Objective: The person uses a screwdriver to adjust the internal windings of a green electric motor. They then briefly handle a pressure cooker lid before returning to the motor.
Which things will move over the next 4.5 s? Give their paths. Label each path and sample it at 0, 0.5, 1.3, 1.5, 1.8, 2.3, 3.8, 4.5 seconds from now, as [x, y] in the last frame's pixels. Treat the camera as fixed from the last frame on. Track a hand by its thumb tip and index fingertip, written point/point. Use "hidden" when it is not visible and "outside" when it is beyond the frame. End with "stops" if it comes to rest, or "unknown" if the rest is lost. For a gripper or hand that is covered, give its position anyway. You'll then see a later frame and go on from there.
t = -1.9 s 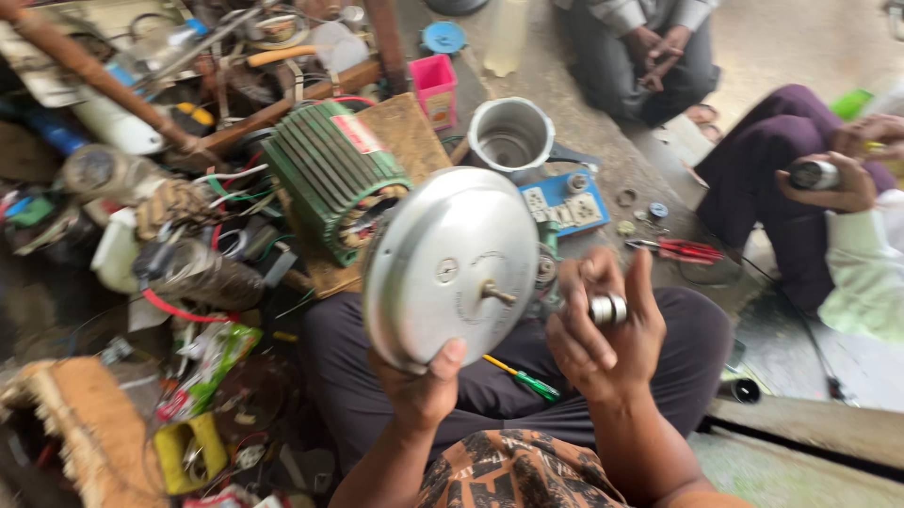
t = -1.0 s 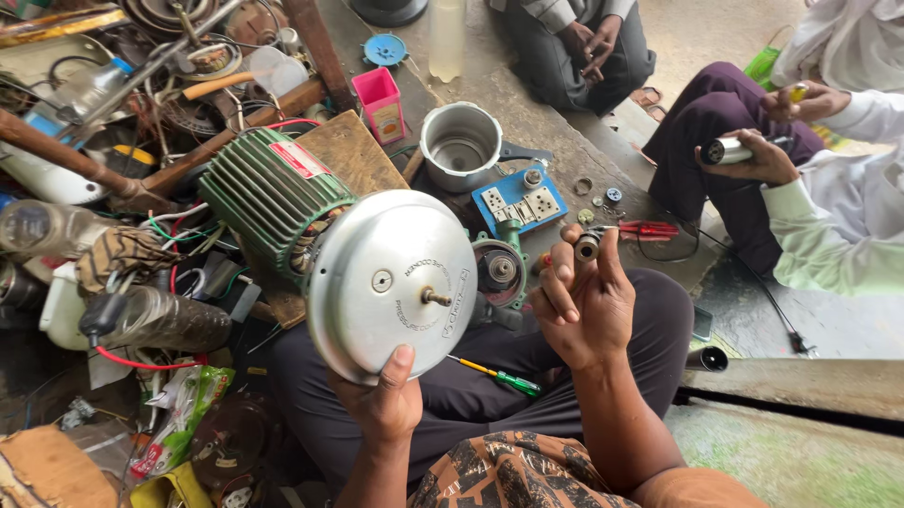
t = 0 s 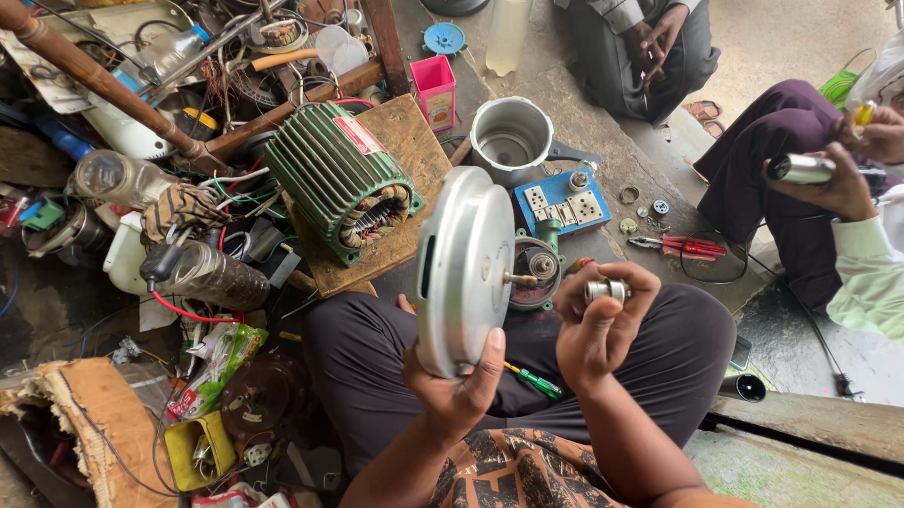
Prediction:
silver pressure cooker lid with black handle: [465, 271] [495, 293] [570, 303] [573, 303] [568, 299] [619, 328] [445, 191] [542, 162]
small metal cooker whistle weight: [607, 292] [556, 292] hidden hidden hidden hidden [460, 217] hidden
left hand: [496, 339]/[471, 327] [523, 362]/[500, 366] [557, 392]/[542, 381] [561, 387]/[543, 384] [554, 366]/[555, 360] [520, 306]/[513, 274] [470, 296]/[474, 278] [468, 309]/[455, 283]
right hand: [602, 302]/[593, 269] [560, 312]/[552, 281] [600, 277]/[578, 262] [599, 281]/[578, 265] [590, 281]/[570, 266] [611, 307]/[594, 286] [498, 333]/[502, 301] [573, 301]/[524, 291]

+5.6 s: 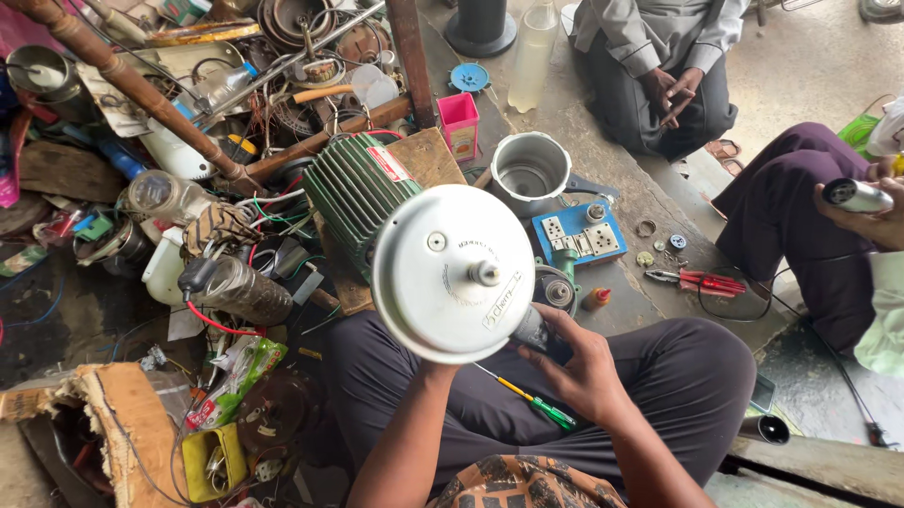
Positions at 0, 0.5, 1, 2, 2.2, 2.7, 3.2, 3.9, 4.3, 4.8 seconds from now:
silver pressure cooker lid with black handle: [452, 274] [456, 318] [500, 283] [472, 270] [474, 275] [478, 282] [491, 300] [524, 303] [429, 282] [532, 170]
small metal cooker whistle weight: [484, 272] [528, 317] [590, 307] [627, 278] [637, 278] [647, 289] [625, 303] [585, 316] [472, 306] [551, 177]
left hand: [492, 294]/[473, 256] [501, 327]/[478, 281] [506, 355]/[469, 310] [481, 337]/[436, 291] [486, 344]/[430, 295] [495, 360]/[432, 308] [514, 374]/[470, 324] [531, 385]/[521, 374] [439, 359]/[400, 314] [435, 288]/[435, 264]
right hand: [522, 356]/[528, 309] [487, 334]/[509, 293] [535, 286]/[549, 299] [665, 255]/[609, 282] [663, 254]/[612, 294] [664, 265]/[610, 320] [624, 342]/[585, 317] [564, 333]/[564, 325] [505, 364]/[551, 273] [561, 252]/[597, 209]

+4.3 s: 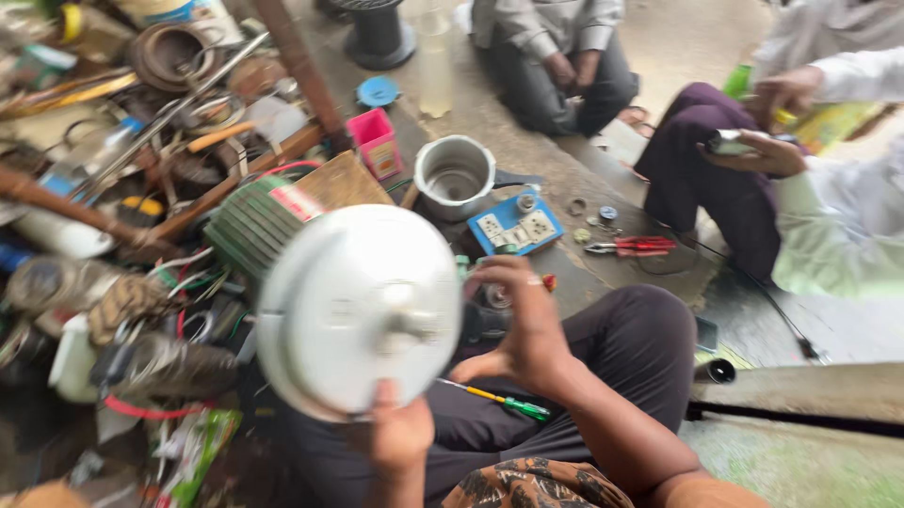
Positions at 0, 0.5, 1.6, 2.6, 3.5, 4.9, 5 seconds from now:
silver pressure cooker lid with black handle: [362, 312] [448, 175] [439, 146] [424, 155] stops
small metal cooker whistle weight: [410, 327] [468, 179] [438, 133] [422, 140] stops
green ribbed electric motor: [261, 226] [261, 226] [269, 210] [272, 218] [297, 212] [289, 242] [288, 242]
green and yellow screwdriver: [501, 399] [501, 399] [501, 399] [501, 399] [476, 357] [407, 320] [404, 322]
left hand: [392, 386]/[344, 348] [375, 313]/[372, 288] [320, 267]/[259, 275] [300, 284]/[247, 266] [217, 181]/[238, 198] [180, 237]/[220, 225] [179, 237]/[220, 226]
right hand: [456, 377]/[483, 277] [500, 246]/[526, 197] [476, 192]/[494, 162] [496, 358]/[497, 341] [492, 368]/[480, 354] [434, 333]/[416, 323] [433, 334]/[414, 325]

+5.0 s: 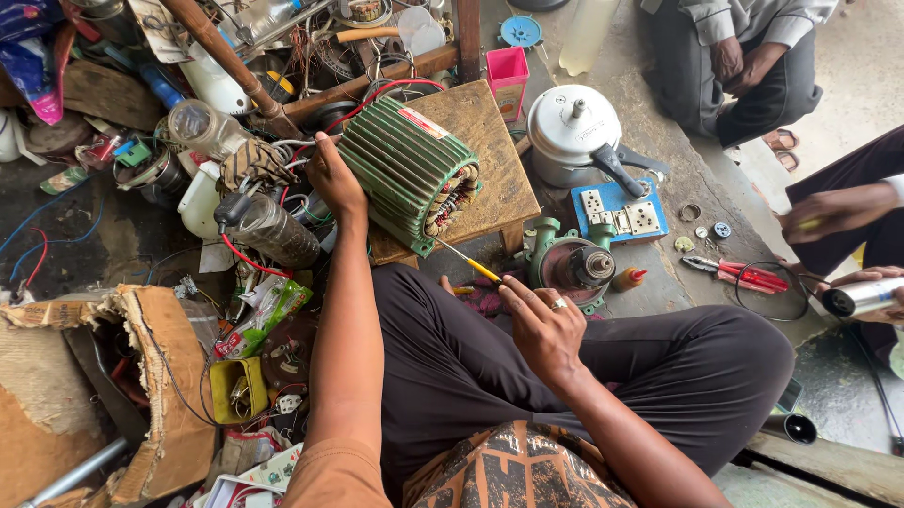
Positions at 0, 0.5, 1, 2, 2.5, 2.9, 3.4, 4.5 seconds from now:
green and yellow screwdriver: [497, 279] [495, 261] [482, 275] [502, 269] [496, 265] [498, 248] [495, 252] [522, 236]
left hand: [318, 134]/[351, 135] [318, 134]/[350, 133] [318, 133]/[348, 132] [321, 131]/[352, 134] [321, 133]/[352, 131] [330, 130]/[353, 136] [327, 131]/[353, 142] [399, 133]/[373, 114]
right hand: [518, 301]/[504, 286] [512, 292]/[502, 277] [505, 306]/[484, 274] [522, 295]/[505, 270] [519, 290]/[498, 264] [520, 270]/[501, 248] [509, 279]/[496, 253] [535, 258]/[532, 234]

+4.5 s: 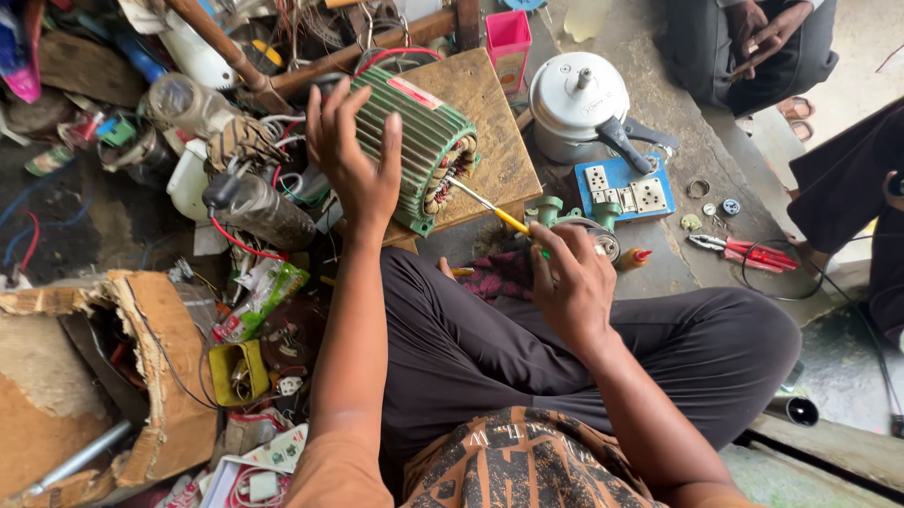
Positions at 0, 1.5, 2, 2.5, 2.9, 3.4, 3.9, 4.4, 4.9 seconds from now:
green and yellow screwdriver: [524, 230] [509, 196] [504, 206] [521, 204] [517, 204] [523, 196] [502, 198] [504, 201] [651, 95]
left hand: [392, 118]/[364, 97] [399, 105]/[392, 94] stops
right hand: [537, 252]/[535, 227] [547, 229]/[500, 190] [530, 241]/[494, 199] [550, 231]/[520, 204] [551, 235]/[517, 203] [550, 217]/[522, 191] [519, 222]/[499, 195] [522, 234]/[508, 198] [635, 102]/[643, 97]

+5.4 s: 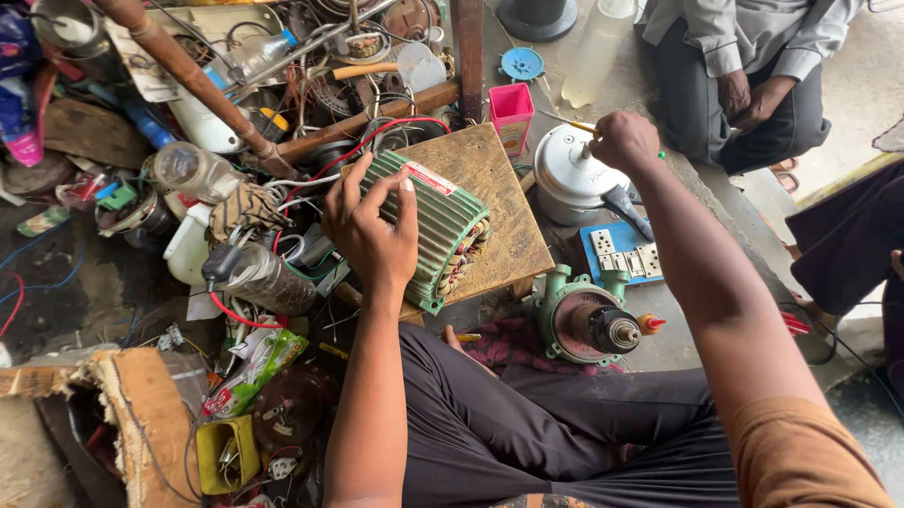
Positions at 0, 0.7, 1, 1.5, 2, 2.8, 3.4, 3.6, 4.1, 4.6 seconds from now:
green and yellow screwdriver: [597, 130] [603, 128] [602, 130] [601, 131] [600, 140] [601, 137] [603, 134] [616, 127] [623, 143] [597, 143]
right hand: [593, 147]/[598, 139] [592, 149]/[601, 140] [591, 150]/[600, 139] [594, 148]/[599, 137] [590, 149]/[602, 142] [589, 151]/[598, 142] [586, 145]/[603, 140] [591, 144]/[611, 127] [624, 150]/[611, 138] [608, 150]/[583, 130]

